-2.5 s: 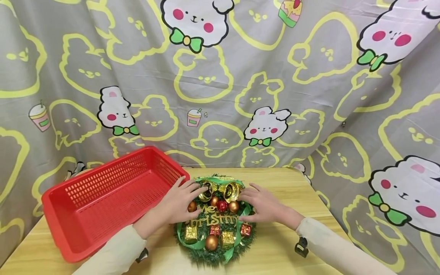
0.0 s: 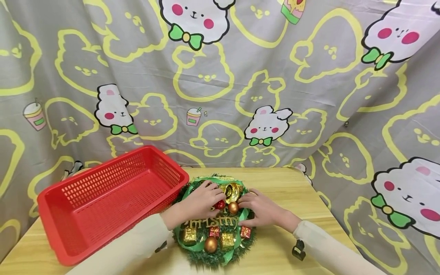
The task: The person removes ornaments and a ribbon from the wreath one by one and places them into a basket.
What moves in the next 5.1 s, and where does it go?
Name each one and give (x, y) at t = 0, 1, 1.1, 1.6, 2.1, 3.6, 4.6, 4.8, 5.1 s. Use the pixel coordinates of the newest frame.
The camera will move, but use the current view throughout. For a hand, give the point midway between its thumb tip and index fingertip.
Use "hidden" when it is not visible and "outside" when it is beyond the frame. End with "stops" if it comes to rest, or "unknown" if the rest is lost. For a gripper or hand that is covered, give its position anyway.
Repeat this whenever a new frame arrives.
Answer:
red ball ornament: (220, 204) (198, 183) (194, 178) (166, 158) (153, 160) (144, 176) (144, 174) (147, 177) (147, 177)
left hand: (222, 207) (200, 184) (197, 179) (167, 160) (152, 161) (144, 177) (144, 173) (148, 166) (161, 160)

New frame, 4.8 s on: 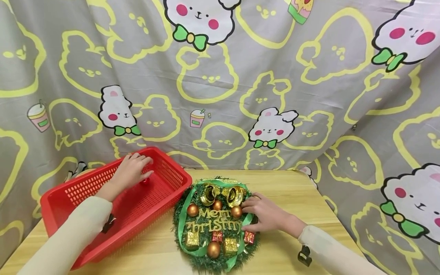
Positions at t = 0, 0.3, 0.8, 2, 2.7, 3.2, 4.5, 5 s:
copper-gold ball ornament: (214, 249) (214, 249) (214, 249) (214, 250) (213, 247) (212, 241) stops
left hand: (151, 168) (164, 162) (198, 182) (220, 253) (216, 252) (214, 245) stops

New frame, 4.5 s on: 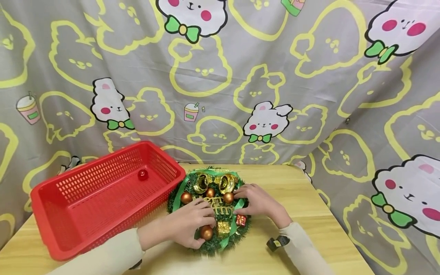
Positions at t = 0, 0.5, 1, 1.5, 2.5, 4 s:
copper-gold ball ornament: (206, 232) (207, 233) (207, 232) (207, 230) (208, 231) (151, 157)
left hand: (209, 237) (209, 237) (209, 236) (209, 235) (209, 235) (149, 159)

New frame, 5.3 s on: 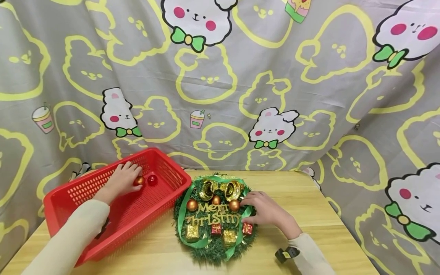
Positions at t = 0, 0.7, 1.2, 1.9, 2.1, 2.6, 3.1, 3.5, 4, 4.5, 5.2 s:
copper-gold ball ornament: (192, 205) (192, 205) (192, 205) (192, 205) (192, 205) (192, 205) (192, 205) (193, 206) (193, 206) (194, 205) (190, 194)
left hand: (140, 180) (141, 183) (143, 182) (152, 166) (163, 164) (193, 179) (200, 202) (197, 208) (194, 208) (194, 207) (191, 196)

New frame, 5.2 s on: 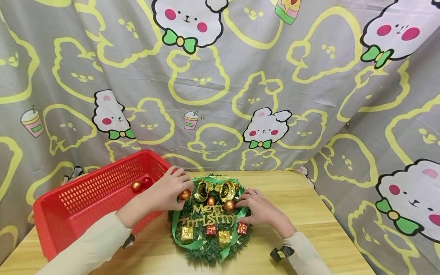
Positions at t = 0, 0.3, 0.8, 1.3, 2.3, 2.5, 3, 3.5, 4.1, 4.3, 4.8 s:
copper-gold ball ornament: (184, 195) (178, 188) (168, 175) (156, 171) (132, 177) (128, 180) (125, 186) (126, 188) (126, 190) (126, 190) (121, 190)
left hand: (185, 197) (179, 191) (168, 178) (157, 173) (134, 181) (130, 182) (127, 185) (128, 188) (128, 190) (128, 191) (131, 188)

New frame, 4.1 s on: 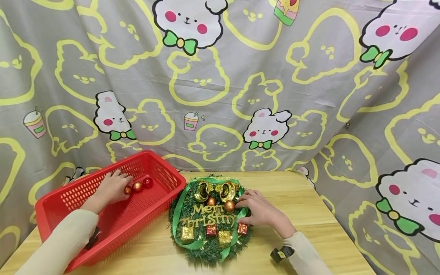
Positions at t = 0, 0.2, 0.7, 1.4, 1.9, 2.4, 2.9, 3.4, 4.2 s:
left hand: (129, 190) (129, 191) (132, 189) (152, 168) (197, 178) (222, 191) (235, 200) (237, 204) (234, 210)

